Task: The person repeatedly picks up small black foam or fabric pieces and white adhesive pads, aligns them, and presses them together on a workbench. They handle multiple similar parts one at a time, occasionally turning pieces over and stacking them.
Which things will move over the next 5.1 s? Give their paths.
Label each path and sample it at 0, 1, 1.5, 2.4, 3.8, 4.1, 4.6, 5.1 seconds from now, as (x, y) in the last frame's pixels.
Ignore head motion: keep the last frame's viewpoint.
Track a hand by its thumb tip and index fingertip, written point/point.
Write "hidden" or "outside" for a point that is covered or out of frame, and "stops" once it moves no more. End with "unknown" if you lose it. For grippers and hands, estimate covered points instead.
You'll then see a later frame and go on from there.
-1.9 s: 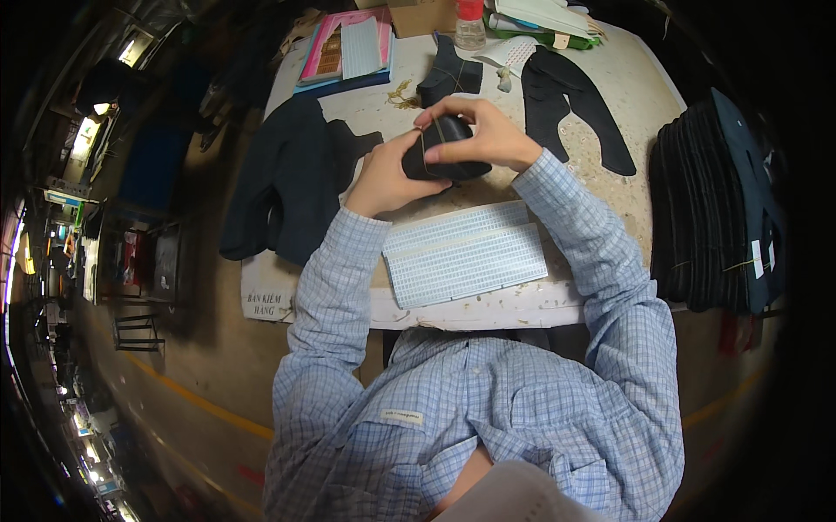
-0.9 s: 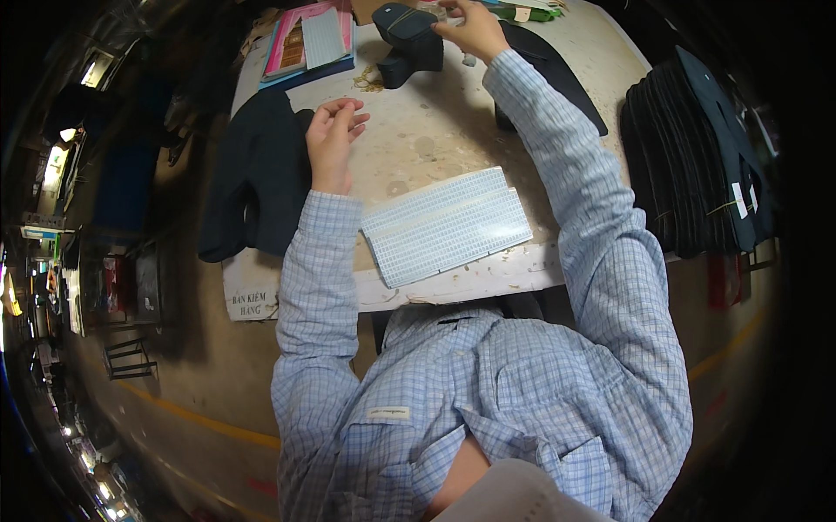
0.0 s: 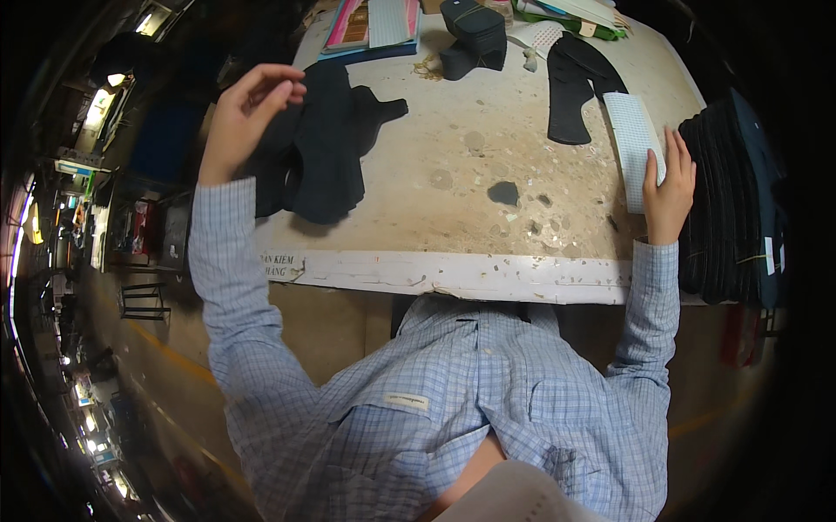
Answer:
loose stack of dark shoe uppers: (317, 137) (309, 134) (304, 135) (337, 195) (494, 189) (499, 235) stops
white sticker sheet: (388, 21) (388, 21) (388, 21) (388, 21) (353, 50) (531, 186) (499, 177) (489, 184)
left hand: (285, 87)/(296, 78) (321, 52)/(312, 64) (288, 77)/(278, 70) (247, 107)/(254, 64) (330, 35)/(325, 18) (548, 171)/(563, 141) (464, 152)/(455, 142) (444, 170)/(445, 160)
right hand: (651, 148)/(661, 126) (473, 122)/(466, 107) (472, 122)/(466, 111) (477, 102)/(465, 98) (546, 162)/(561, 126) (628, 164)/(627, 142) (528, 139)/(515, 122) (501, 151)/(497, 140)

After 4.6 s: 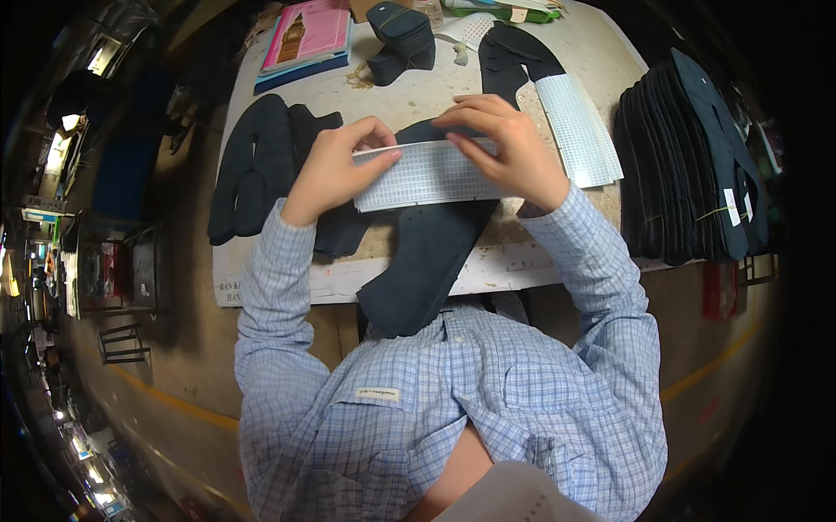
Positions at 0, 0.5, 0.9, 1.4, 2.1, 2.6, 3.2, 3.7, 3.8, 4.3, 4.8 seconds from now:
loose stack of dark shoe uppers: (431, 224) (431, 224) (431, 224) (431, 224) (431, 224) (431, 224) (431, 224) (431, 224) (431, 224) (428, 197) (443, 194)
white sticker sheet: (431, 175) (421, 183) (428, 191) (427, 196) (433, 202) (437, 205) (440, 209) (407, 187) (371, 135) (341, 117) (341, 117)
left hand: (396, 156)/(387, 148) (378, 176)/(379, 167) (389, 188)/(387, 178) (386, 183)/(387, 181) (392, 186)/(392, 185) (397, 188)/(399, 185) (402, 192)/(407, 184) (365, 176)/(365, 169) (316, 138)/(318, 132) (439, 128)/(445, 107) (446, 142)/(455, 141)
right hand: (456, 133)/(441, 119) (429, 150)/(425, 139) (422, 172)/(417, 154) (420, 170)/(420, 158) (424, 178)/(399, 145) (420, 185)/(393, 140) (419, 190)/(378, 163) (448, 153)/(450, 83) (473, 135)/(461, 97) (471, 154)/(476, 147) (503, 122)/(506, 116)

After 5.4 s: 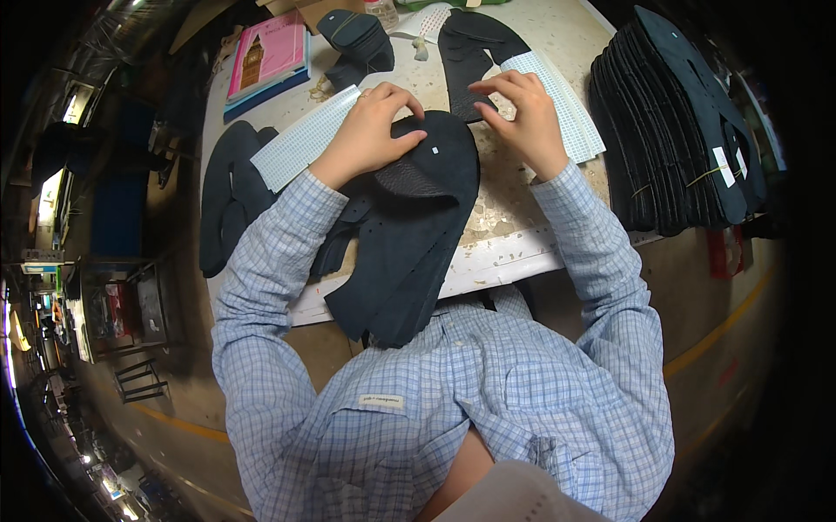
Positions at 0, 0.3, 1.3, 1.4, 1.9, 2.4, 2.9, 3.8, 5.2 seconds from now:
left hand: (419, 138)/(415, 112) (432, 144)/(432, 108) (410, 129)/(397, 119) (413, 124)/(405, 121) (400, 144)/(400, 121) (397, 119)/(389, 147) (398, 131)/(395, 129) (378, 132)/(384, 123) (374, 151)/(373, 148)
right hand: (479, 106)/(474, 91) (479, 105)/(473, 83) (475, 103)/(468, 72) (466, 115)/(456, 84) (455, 127)/(443, 98) (446, 155)/(418, 110) (468, 108)/(457, 69) (459, 135)/(440, 77) (471, 108)/(462, 81)

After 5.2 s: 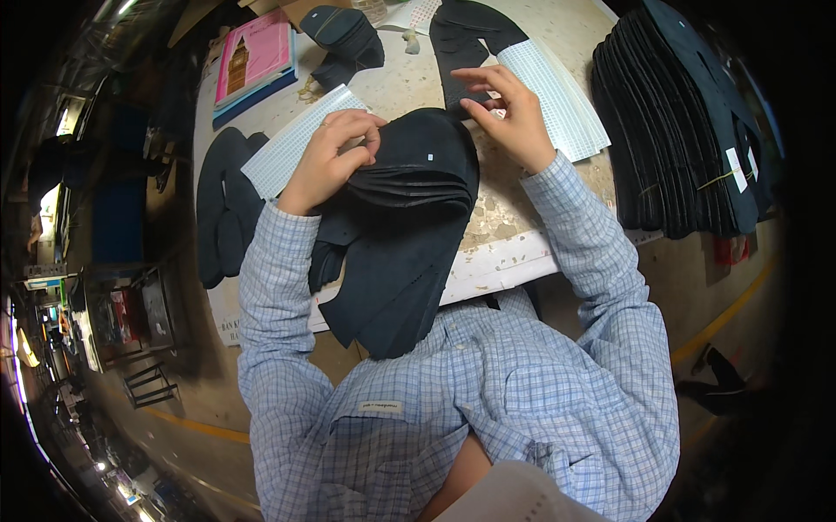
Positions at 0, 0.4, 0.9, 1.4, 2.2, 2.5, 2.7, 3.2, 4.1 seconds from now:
loose stack of dark shoe uppers: (398, 211) (394, 212) (393, 213) (380, 219) (398, 209) (393, 210) (388, 207) (370, 237) (373, 261)
white sticker sheet: (300, 138) (300, 138) (300, 138) (300, 138) (300, 138) (300, 138) (300, 138) (308, 139) (432, 172)
left hand: (366, 155)/(365, 151) (365, 143)/(362, 144) (310, 200)/(304, 160) (325, 241)/(295, 187) (362, 220)/(350, 163) (329, 263)/(301, 201) (340, 251)/(302, 205) (261, 168)/(252, 154) (371, 150)/(377, 148)
right hand: (467, 103)/(457, 75) (464, 95)/(429, 118) (470, 108)/(442, 111) (451, 114)/(434, 92) (456, 117)/(437, 104) (429, 129)/(440, 93) (420, 127)/(428, 70) (334, 324)/(299, 309) (401, 127)/(390, 108)

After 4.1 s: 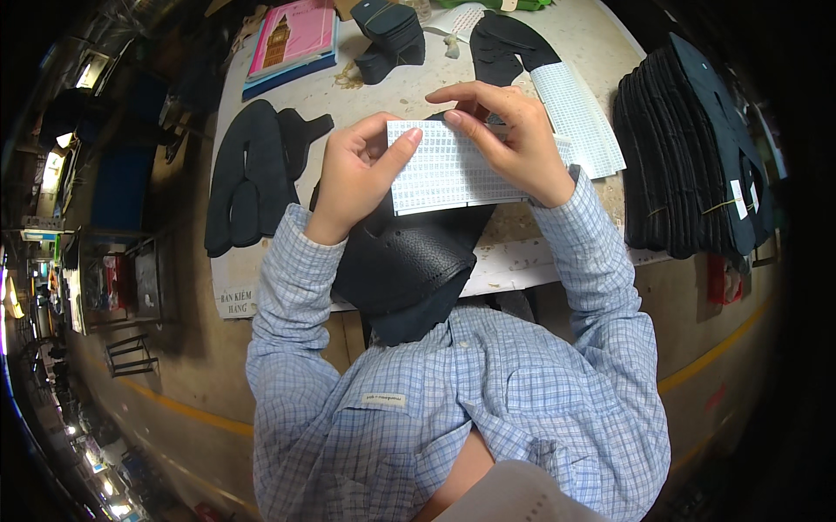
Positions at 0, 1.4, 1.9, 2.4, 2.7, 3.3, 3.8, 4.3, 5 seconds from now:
loose stack of dark shoe uppers: (411, 238) (411, 238) (411, 238) (411, 238) (403, 216) (410, 214) stops
white sticker sheet: (468, 166) (460, 176) (458, 176) (338, 118) (328, 127) stops
left hand: (415, 135)/(418, 136) (406, 137)/(417, 143) (405, 136)/(417, 150) (256, 134)/(268, 128) (308, 110)/(298, 87) (418, 132)/(406, 122) (424, 152)/(418, 123) (431, 135)/(431, 121) (421, 154)/(412, 124)
right hand: (447, 119)/(440, 100) (436, 145)/(428, 88) (428, 143)/(397, 94) (491, 108)/(489, 46) (479, 142)/(480, 135) (470, 129)/(476, 125) (462, 148)/(464, 140) (498, 105)/(493, 81) (494, 113)/(490, 84)

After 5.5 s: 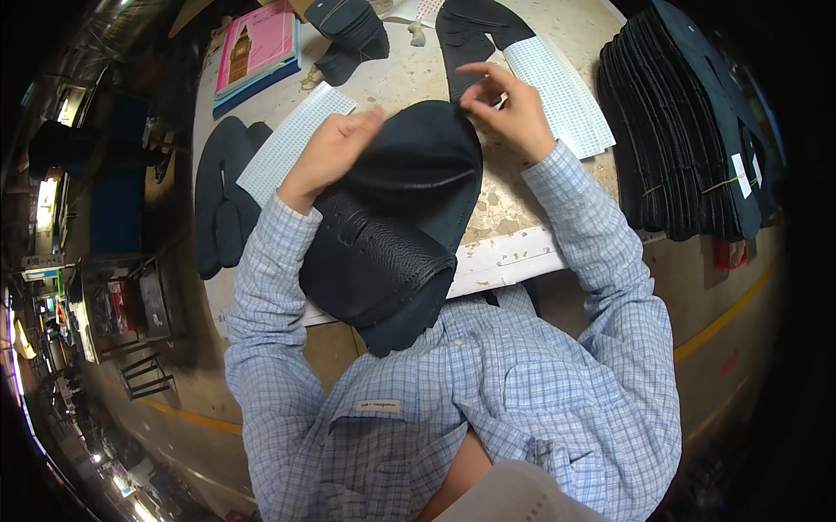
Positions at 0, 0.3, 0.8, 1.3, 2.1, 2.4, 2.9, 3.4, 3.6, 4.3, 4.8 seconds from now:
loose stack of dark shoe uppers: (391, 217) (392, 218) (391, 219) (391, 221) (391, 221) (390, 220) (391, 223) (390, 220) (390, 218) (389, 221) (356, 235)
left hand: (394, 116)/(386, 141) (394, 144)/(380, 127) (396, 139)/(389, 133) (386, 147)/(380, 117) (392, 143)/(379, 121) (392, 134)/(383, 121) (396, 146)/(376, 123) (388, 142)/(388, 139) (389, 153)/(383, 125) (346, 107)/(338, 87) (242, 181)/(229, 171)
right hand: (465, 104)/(457, 74) (444, 131)/(426, 103) (470, 101)/(461, 60) (445, 130)/(416, 91) (450, 125)/(433, 88) (476, 102)/(465, 59) (449, 138)/(400, 91) (449, 134)/(425, 77) (445, 139)/(410, 98) (468, 86)/(435, 110) (419, 180)/(409, 131)

